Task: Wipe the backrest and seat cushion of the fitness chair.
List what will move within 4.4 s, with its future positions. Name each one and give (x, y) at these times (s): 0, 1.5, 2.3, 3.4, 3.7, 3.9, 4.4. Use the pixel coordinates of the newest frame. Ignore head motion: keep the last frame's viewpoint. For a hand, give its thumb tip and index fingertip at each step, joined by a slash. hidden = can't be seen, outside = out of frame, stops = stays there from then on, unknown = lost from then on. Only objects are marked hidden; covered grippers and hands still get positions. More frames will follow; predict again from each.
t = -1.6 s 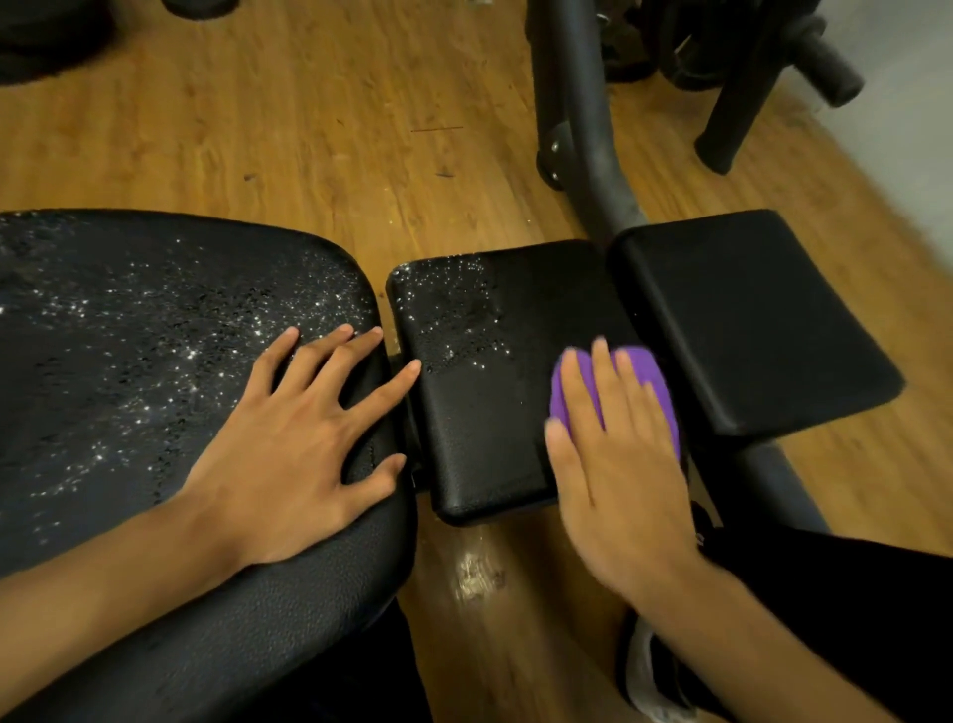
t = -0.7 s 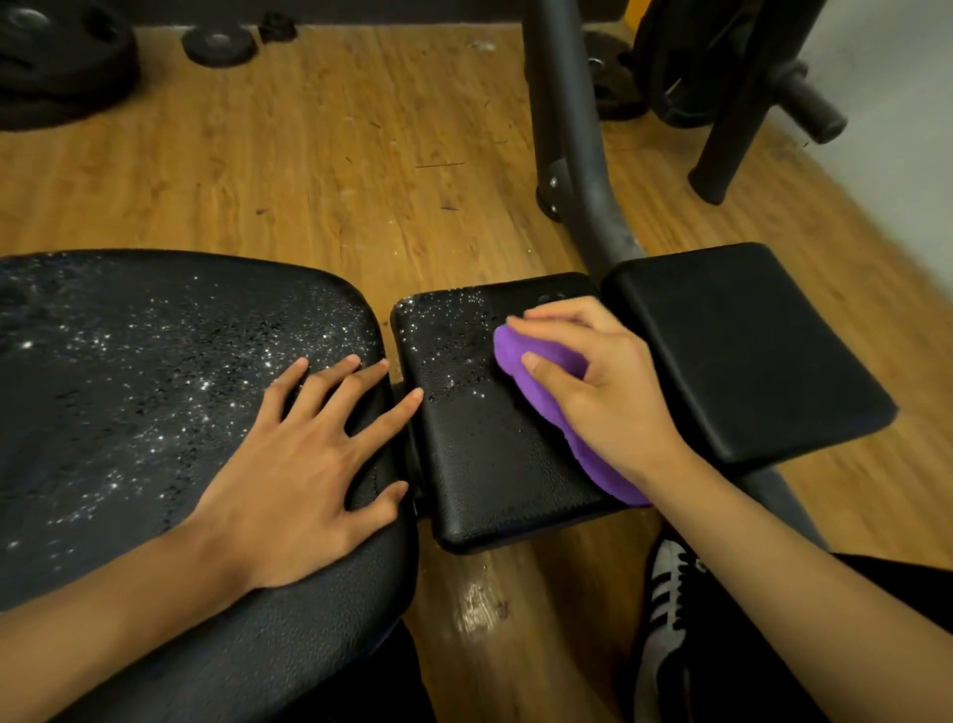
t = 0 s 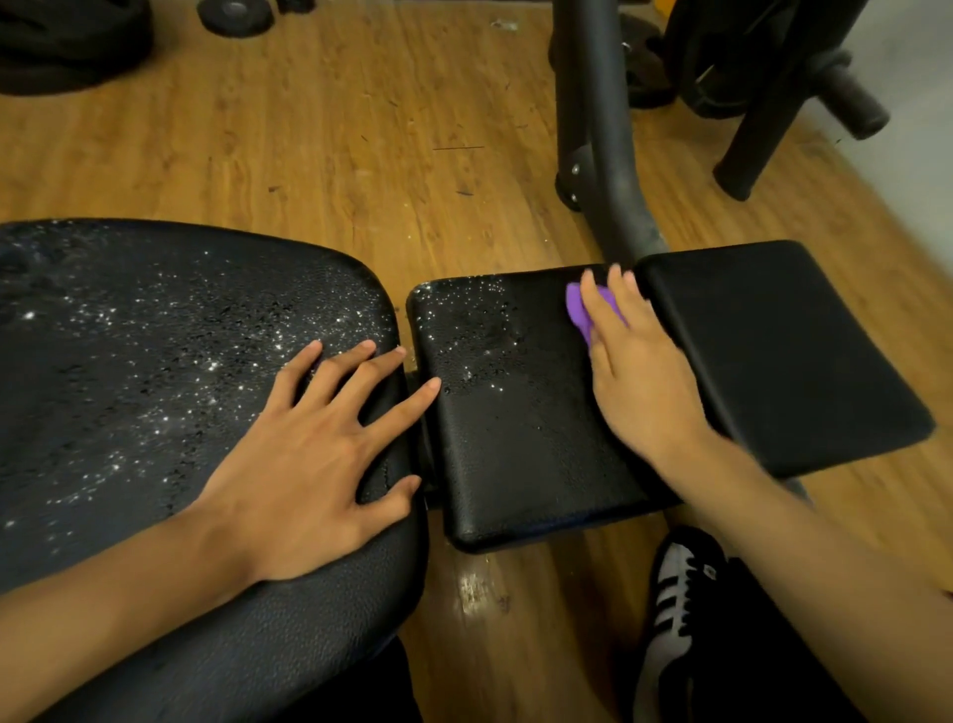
purple cleaning cloth: (602, 321) (512, 269) (547, 411) (549, 402) (510, 292) (509, 408) (516, 411)
right hand: (604, 335)/(597, 273) (494, 268)/(493, 230) (515, 435)/(518, 367) (523, 418)/(528, 352) (493, 263)/(493, 222) (488, 414)/(495, 348) (499, 414)/(501, 348)

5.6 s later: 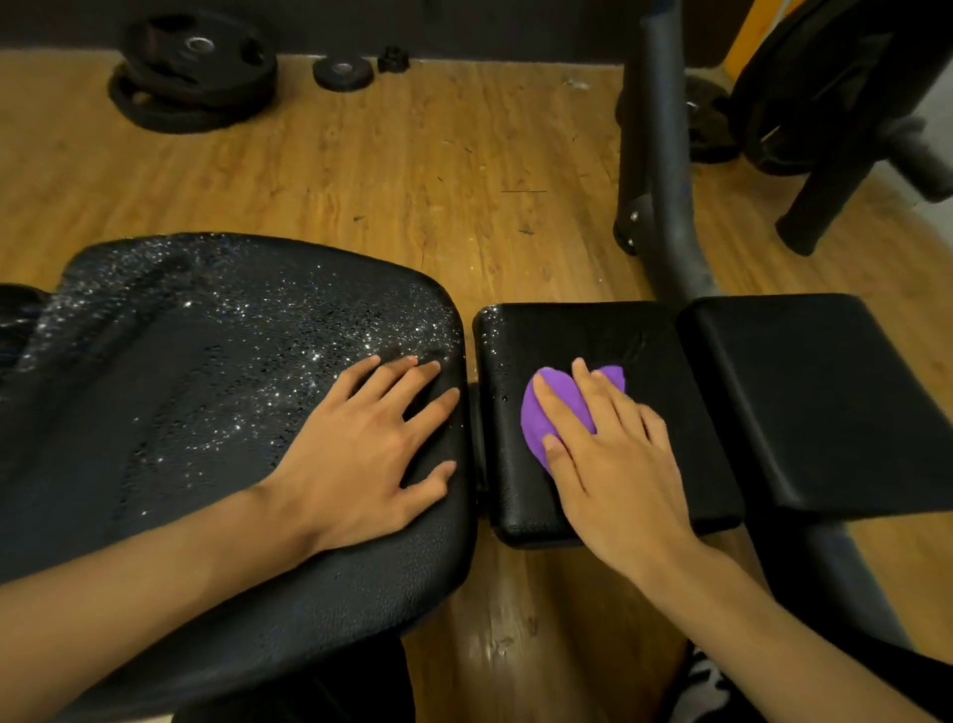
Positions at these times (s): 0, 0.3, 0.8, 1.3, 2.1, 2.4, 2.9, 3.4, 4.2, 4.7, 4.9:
purple cleaning cloth: (567, 413) (545, 333) (590, 461) (579, 441) (557, 324) (531, 405) (499, 421) (507, 379) (509, 441) (517, 502) (512, 403)
right hand: (555, 432)/(550, 379) (521, 338)/(524, 330) (584, 467)/(563, 403) (551, 417)/(566, 366) (518, 305)/(532, 257) (496, 386)/(505, 342) (477, 418)/(477, 353) (482, 367)/(488, 302) (476, 457)/(471, 393) (496, 535)/(481, 443) (476, 393)/(470, 318)

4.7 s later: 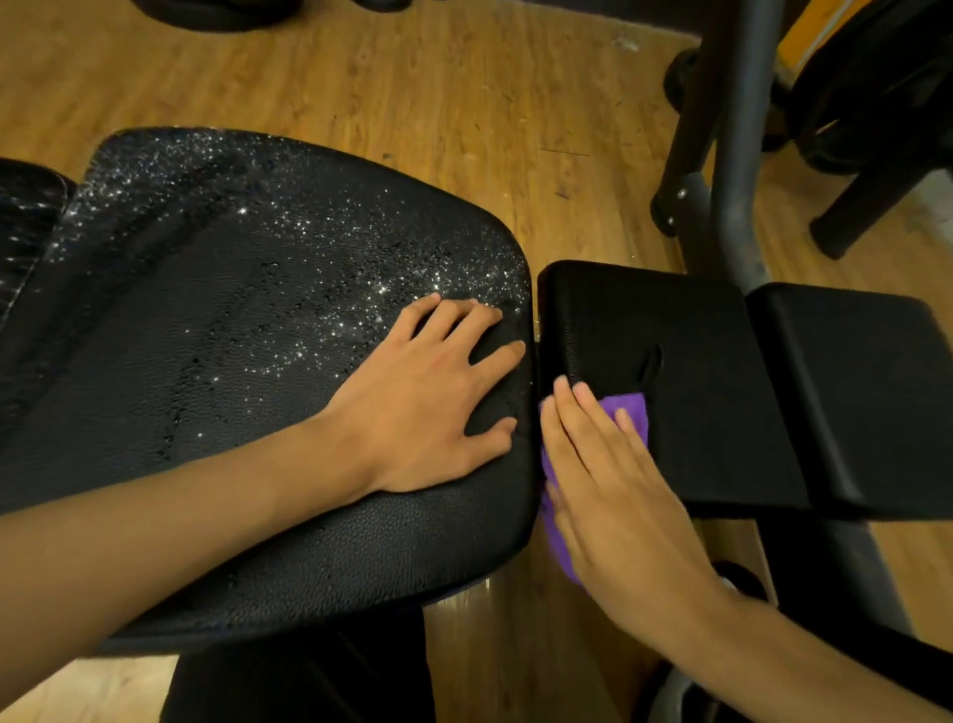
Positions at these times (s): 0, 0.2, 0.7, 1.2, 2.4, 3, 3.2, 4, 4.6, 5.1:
purple cleaning cloth: (587, 470) (579, 368) (580, 388) (577, 370) (592, 402) (582, 309) (583, 399) (601, 399) (595, 396) (570, 300)
right hand: (559, 500)/(551, 404) (542, 353)/(545, 272) (544, 382)/(548, 293) (550, 353)/(547, 265) (556, 455)/(565, 363) (555, 368)/(562, 304) (562, 461)/(568, 391) (549, 382)/(567, 326) (551, 408)/(570, 330) (543, 240)/(556, 246)

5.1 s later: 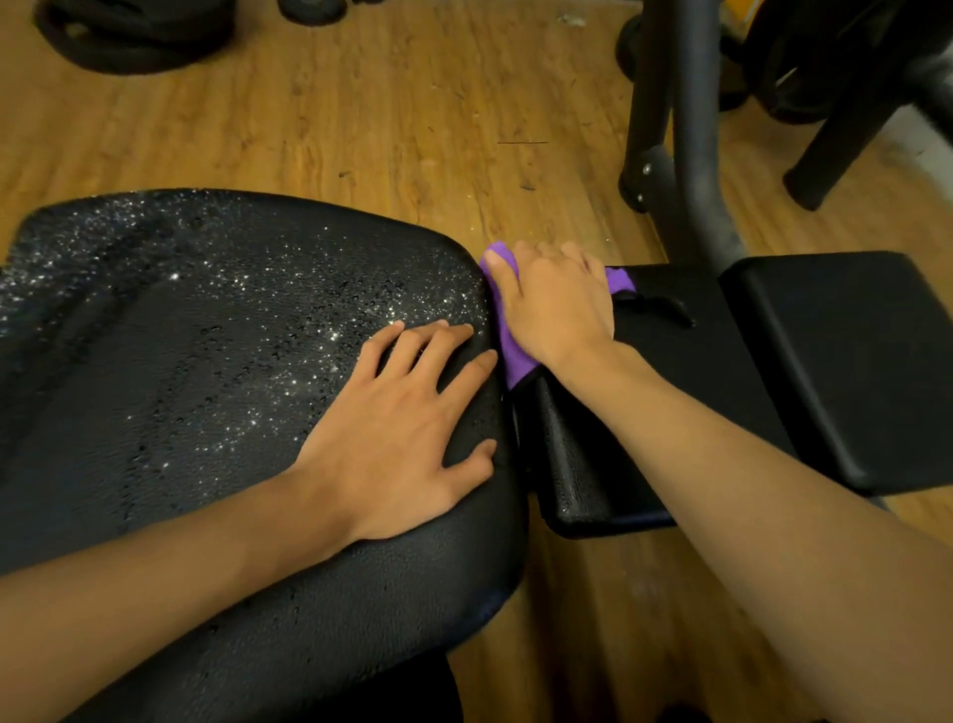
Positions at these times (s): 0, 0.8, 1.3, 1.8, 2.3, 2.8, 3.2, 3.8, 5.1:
purple cleaning cloth: (536, 309) (641, 308) (649, 301) (612, 308) (572, 315) (595, 308) (535, 318) (567, 320) (561, 314)
left hand: (488, 442)/(476, 360) (490, 441)/(478, 359) (493, 438)/(481, 359) (492, 434)/(483, 358) (491, 435)/(480, 360) (496, 433)/(482, 355) (494, 432)/(484, 351) (495, 429)/(482, 350) (494, 410)/(490, 345)
right hand: (497, 253)/(515, 254) (623, 251)/(624, 279) (627, 247)/(615, 259) (600, 247)/(577, 265) (535, 254)/(540, 296) (554, 249)/(585, 295) (491, 247)/(500, 287) (541, 252)/(549, 296) (504, 233)/(542, 291)

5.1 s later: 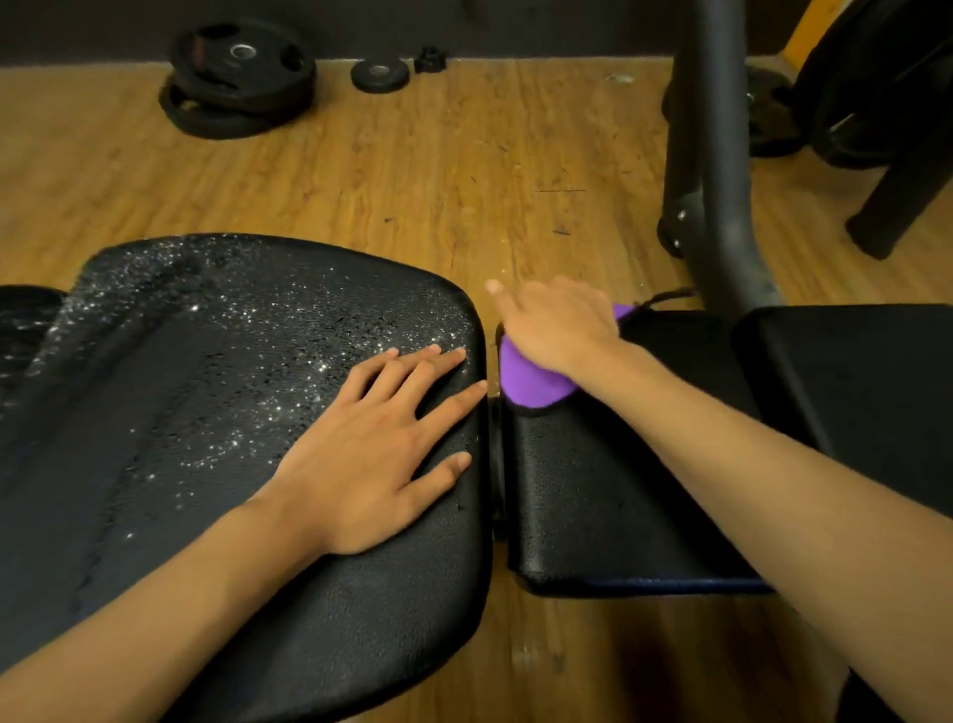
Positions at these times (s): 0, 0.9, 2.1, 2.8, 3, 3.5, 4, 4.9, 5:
purple cleaning cloth: (551, 358) (658, 355) (552, 352) (677, 368) (546, 359) (542, 364) (568, 359) (367, 701) outside
left hand: (462, 450)/(472, 385) (460, 446)/(473, 389) (461, 447)/(472, 394) (476, 471)/(476, 396) (478, 473)/(476, 395) (476, 472)/(476, 393) (480, 468)/(480, 391) outside/(246, 601) outside/(243, 603)
right hand: (494, 277)/(533, 334) (617, 288)/(642, 332) (526, 284)/(546, 327) (633, 297)/(656, 332) (503, 285)/(527, 329) (500, 303)/(507, 323) (496, 318)/(532, 307) (326, 677)/(455, 690) (273, 697)/(386, 700)

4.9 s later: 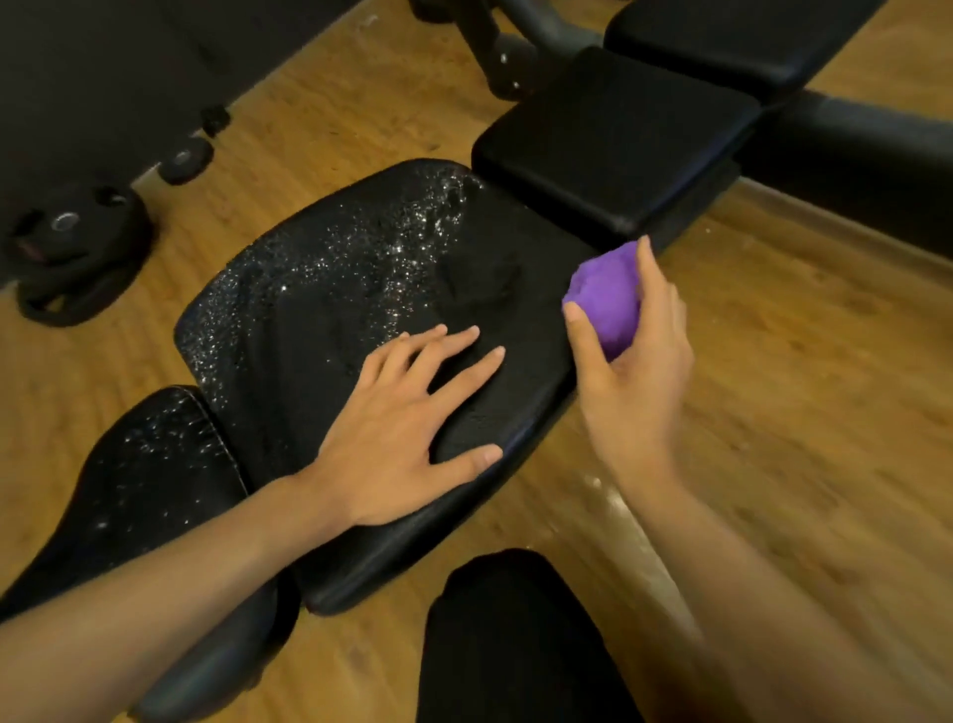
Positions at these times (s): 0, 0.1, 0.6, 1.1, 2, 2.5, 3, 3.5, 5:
purple cleaning cloth: (608, 298) (602, 332) (587, 354) (589, 340) (598, 349) (562, 423) (572, 396) (576, 398) (501, 492)
left hand: (498, 439)/(498, 348) (500, 440)/(497, 353) (511, 430)/(492, 347) (504, 436)/(492, 351) (489, 431)/(488, 353) (495, 424)/(488, 351) (484, 417)/(484, 348) (482, 420)/(494, 350) (463, 429)/(486, 374)
right hand: (578, 305)/(643, 244) (563, 336)/(615, 288) (554, 348)/(584, 299) (573, 324)/(598, 286) (585, 331)/(634, 299) (550, 408)/(607, 377) (551, 391)/(607, 350) (564, 398)/(618, 364) (469, 492)/(532, 444)

